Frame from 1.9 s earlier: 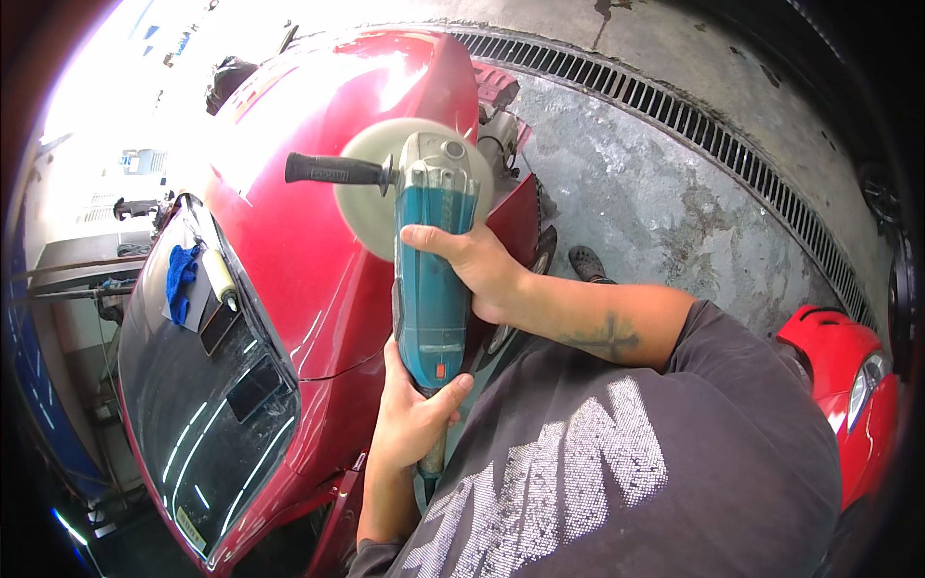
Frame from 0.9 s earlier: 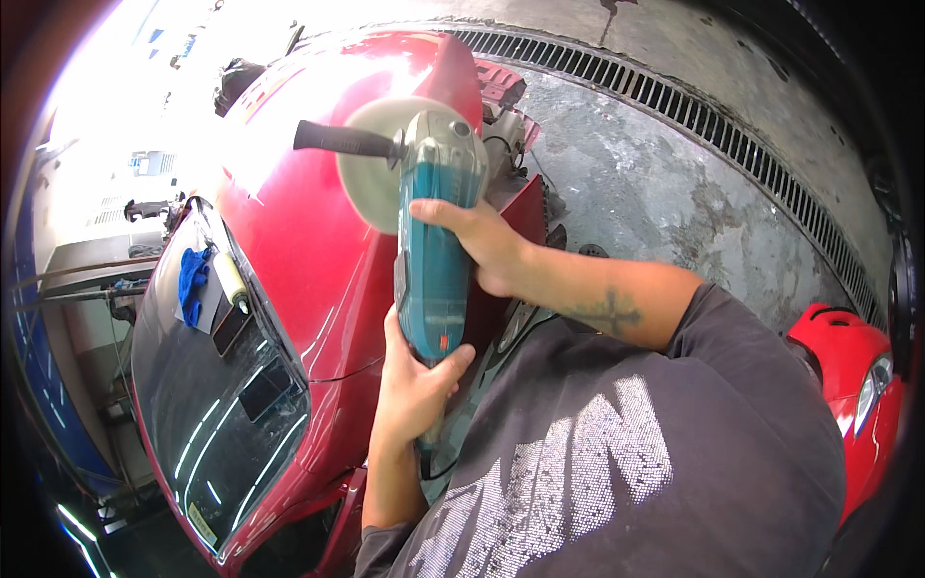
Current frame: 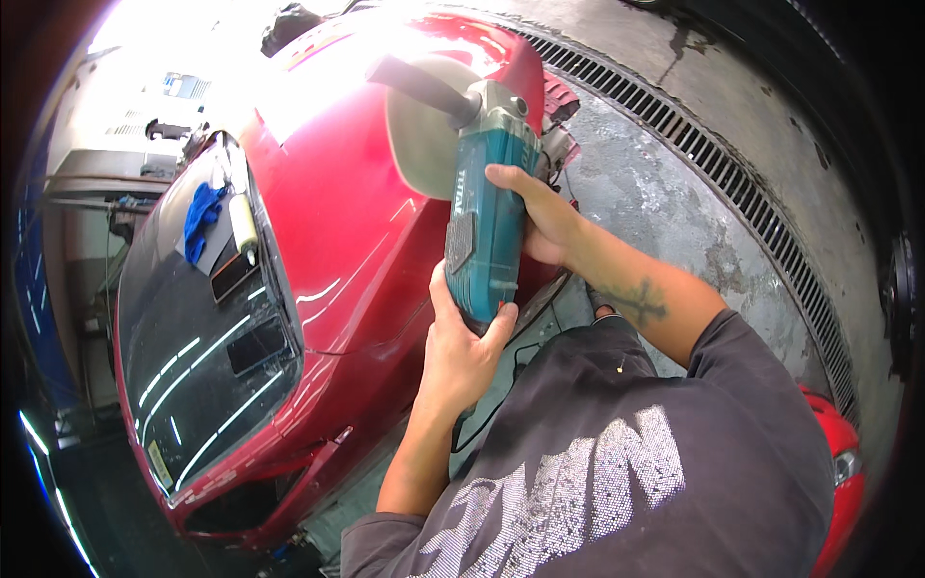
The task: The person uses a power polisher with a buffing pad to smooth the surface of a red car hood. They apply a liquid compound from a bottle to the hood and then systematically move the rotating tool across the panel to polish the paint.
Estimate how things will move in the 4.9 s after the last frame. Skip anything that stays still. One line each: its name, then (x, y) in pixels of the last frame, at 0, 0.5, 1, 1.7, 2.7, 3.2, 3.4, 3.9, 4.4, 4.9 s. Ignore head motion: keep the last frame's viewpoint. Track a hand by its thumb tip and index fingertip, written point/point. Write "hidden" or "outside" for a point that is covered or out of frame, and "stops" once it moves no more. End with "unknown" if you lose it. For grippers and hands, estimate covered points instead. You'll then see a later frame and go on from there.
teal power polisher with buffing pad: (490, 162) (430, 257) (465, 223) (444, 281) (475, 194) (448, 294) (470, 230) (473, 205) (429, 289) (513, 114)
left hand: (508, 310)/(452, 262) (445, 417)/(392, 360) (464, 383)/(415, 321) (450, 428)/(392, 364) (477, 360)/(418, 289) (453, 440)/(393, 375) (478, 390)/(412, 323) (485, 370)/(411, 304) (437, 447)/(377, 381) (532, 285)/(463, 229)
right hand: (489, 168)/(467, 184) (413, 290)/(404, 260) (449, 249)/(439, 235) (425, 323)/(411, 290) (459, 219)/(443, 212) (438, 342)/(418, 315) (460, 260)/(442, 250) (472, 239)/(444, 228) (421, 347)/(398, 305) (509, 113)/(483, 138)

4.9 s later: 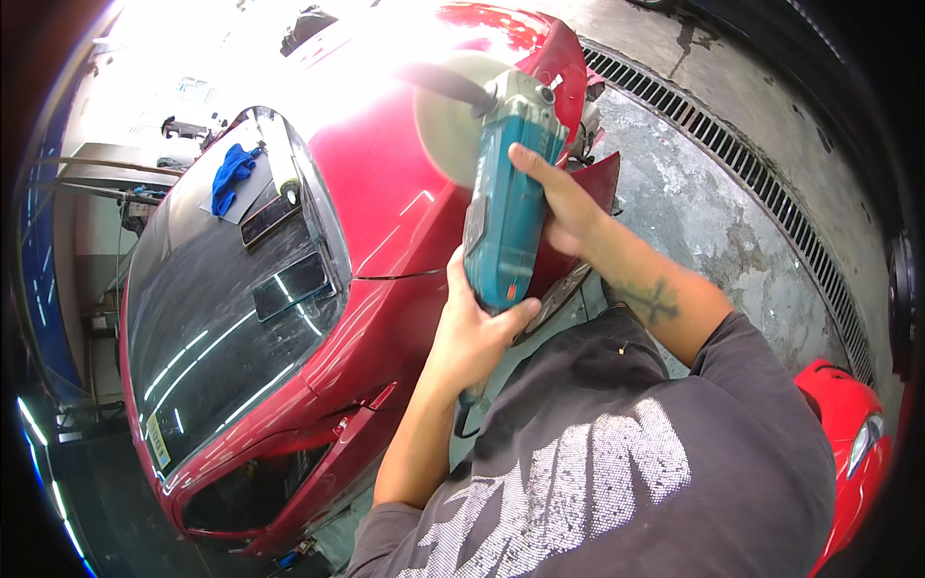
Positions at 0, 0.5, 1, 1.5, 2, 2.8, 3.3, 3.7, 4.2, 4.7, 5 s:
teal power polisher with buffing pad: (516, 147) (469, 249) (438, 326) (500, 202) (427, 326) (479, 242) (441, 308) (472, 180) (449, 288) (461, 329) (481, 277)
left hand: (533, 308)/(471, 254) (497, 400)/(434, 346) (447, 457)/(391, 403) (502, 375)/(440, 303) (421, 466)/(366, 401) (499, 401)/(441, 342) (486, 450)/(413, 399) (514, 338)/(447, 291) (509, 423)/(438, 385) (532, 443)/(476, 411) (568, 379)/(505, 360)
right hand: (512, 148)/(489, 169) (456, 279)/(445, 269) (430, 371)/(409, 342) (506, 222)/(471, 225) (421, 374)/(393, 354) (465, 257)/(451, 268) (439, 334)/(416, 335) (466, 194)/(451, 210) (442, 319)/(431, 312) (464, 394)/(464, 349) (495, 345)/(493, 306)

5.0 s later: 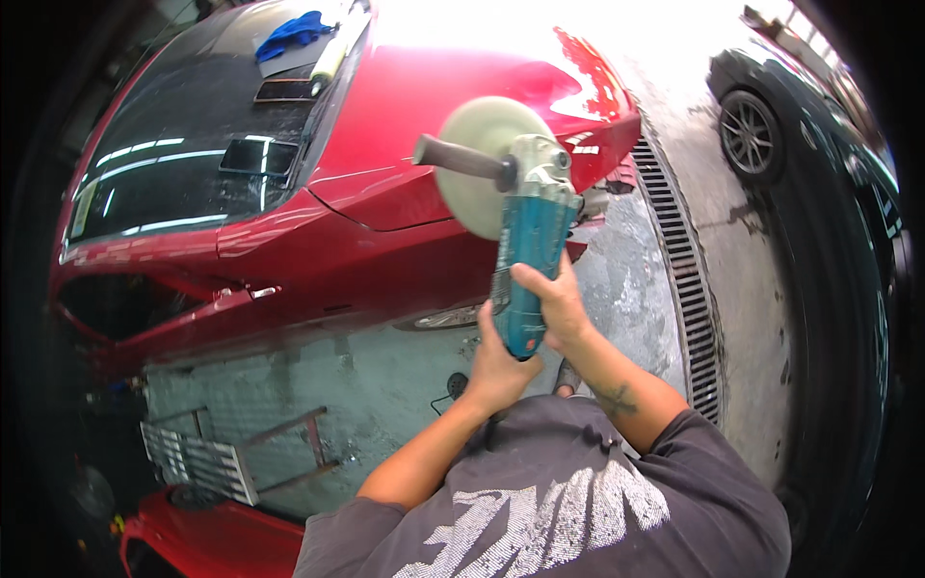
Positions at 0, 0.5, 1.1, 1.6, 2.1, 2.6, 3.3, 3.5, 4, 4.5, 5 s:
teal power polisher with buffing pad: (536, 210) (582, 219) (455, 318) (559, 291) (460, 323) (555, 285) (560, 284) (562, 285) (650, 247) (615, 266) (663, 196)
left hand: (540, 354)/(488, 301) (514, 245)/(506, 201) (419, 380)/(405, 375) (516, 353)/(499, 340) (429, 382)/(412, 382) (516, 352)/(496, 339) (521, 354)/(503, 325) (530, 351)/(512, 320) (636, 275)/(620, 257) (634, 298)/(608, 274) (660, 206)/(644, 191)
right hand: (514, 268)/(526, 240) (589, 286)/(583, 237) (511, 362)/(475, 281) (599, 346)/(575, 267) (519, 359)/(474, 282) (599, 342)/(575, 262) (611, 341)/(587, 282) (636, 357)/(618, 323) (685, 329)/(680, 318) (666, 335)/(657, 306) (685, 272)/(678, 279)

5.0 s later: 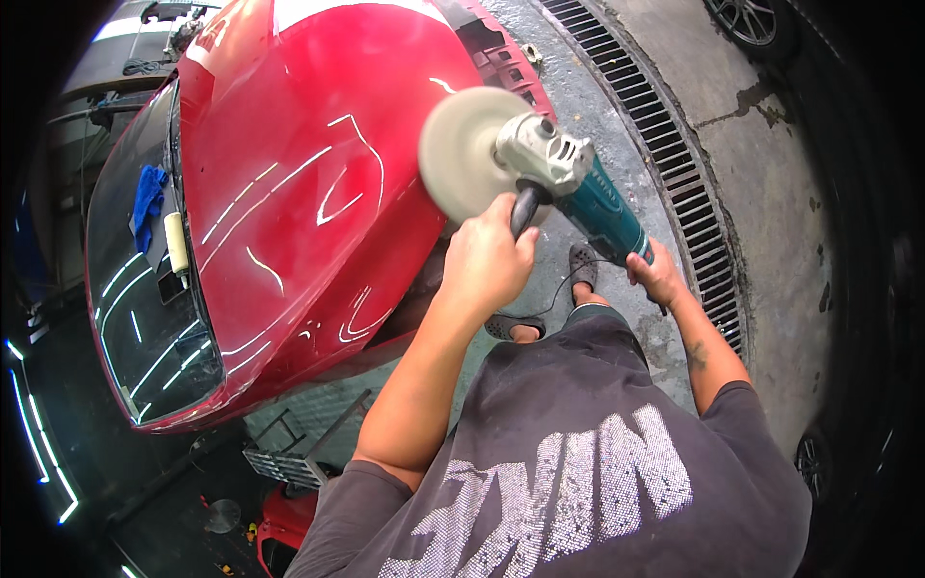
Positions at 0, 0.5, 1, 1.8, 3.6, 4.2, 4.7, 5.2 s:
teal power polisher with buffing pad: (569, 176) (568, 188) (483, 274) (484, 257) (602, 175) (577, 221) (546, 236) (398, 358)
left hand: (531, 233)/(513, 209) (530, 245)/(514, 216) (460, 355)/(439, 324) (445, 350)/(422, 313) (566, 235)/(547, 206) (551, 296)/(525, 251) (517, 337)/(493, 319) (386, 424)/(373, 406)
right hand: (623, 261)/(627, 255) (620, 268)/(620, 259) (583, 337)/(585, 284) (608, 345)/(611, 275) (656, 269)/(657, 250) (649, 284)/(646, 251) (643, 277)/(628, 235) (508, 359)/(487, 319)

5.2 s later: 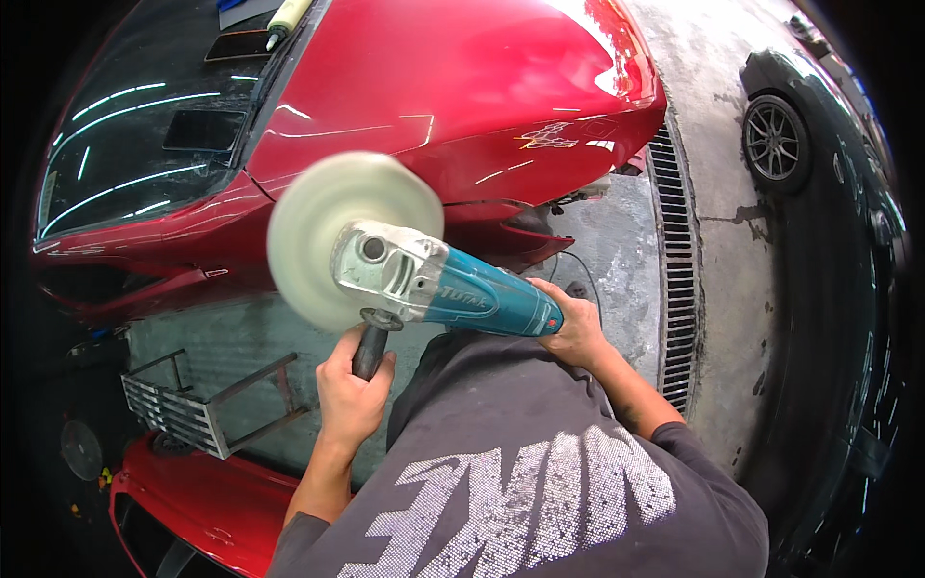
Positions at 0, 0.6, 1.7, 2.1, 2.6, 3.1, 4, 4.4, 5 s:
teal power polisher with buffing pad: (429, 282) (646, 218) (642, 224) (465, 277) (382, 291) (486, 294) (353, 299) (476, 272) (325, 288)
left hand: (392, 355)/(378, 327) (600, 268)/(585, 252) (600, 268)/(583, 251) (410, 352)/(397, 325) (342, 356)/(327, 327) (416, 363)/(406, 332) (337, 355)/(328, 339) (404, 333)/(394, 304) (264, 339)/(267, 319)
right hand: (536, 329)/(533, 280) (672, 327)/(674, 301) (662, 332)/(664, 308) (570, 335)/(565, 285) (476, 349)/(479, 277) (552, 359)/(565, 303) (481, 310)/(456, 259) (533, 331)/(547, 278) (366, 366)/(372, 280)

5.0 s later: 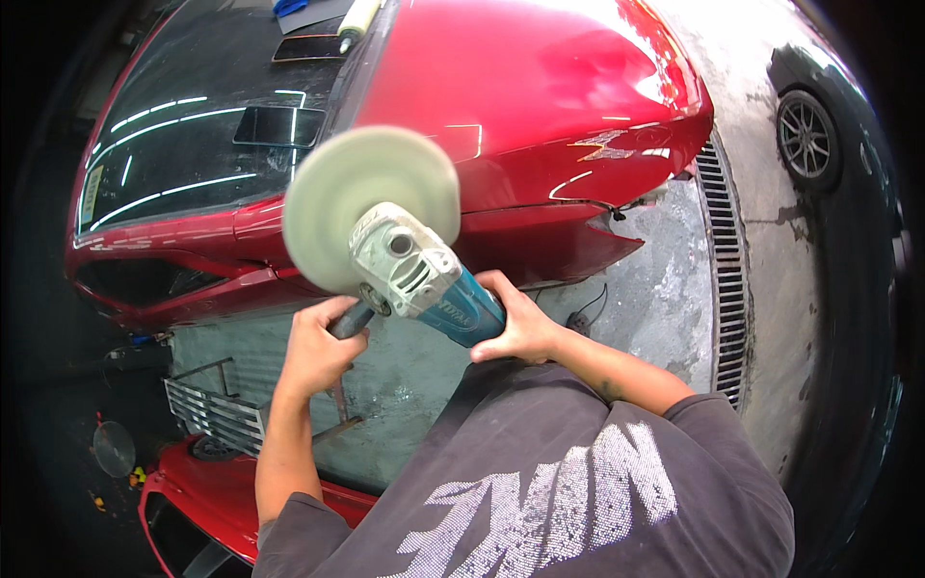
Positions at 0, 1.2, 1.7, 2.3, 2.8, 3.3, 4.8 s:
teal power polisher with buffing pad: (429, 282) (451, 223) (602, 186) (546, 190) (692, 130) (583, 176) (706, 96)
left hand: (363, 333)/(364, 313) (401, 366)/(373, 308) (502, 316)/(482, 265) (459, 346)/(432, 284) (613, 249)/(585, 207) (515, 355)/(478, 282) (743, 190)/(699, 188)
right hand: (471, 360)/(472, 276) (409, 268)/(434, 218) (566, 197)/(568, 183) (510, 210)/(524, 181) (669, 127)/(644, 126) (556, 212)/(551, 183) (710, 132)/(690, 130)

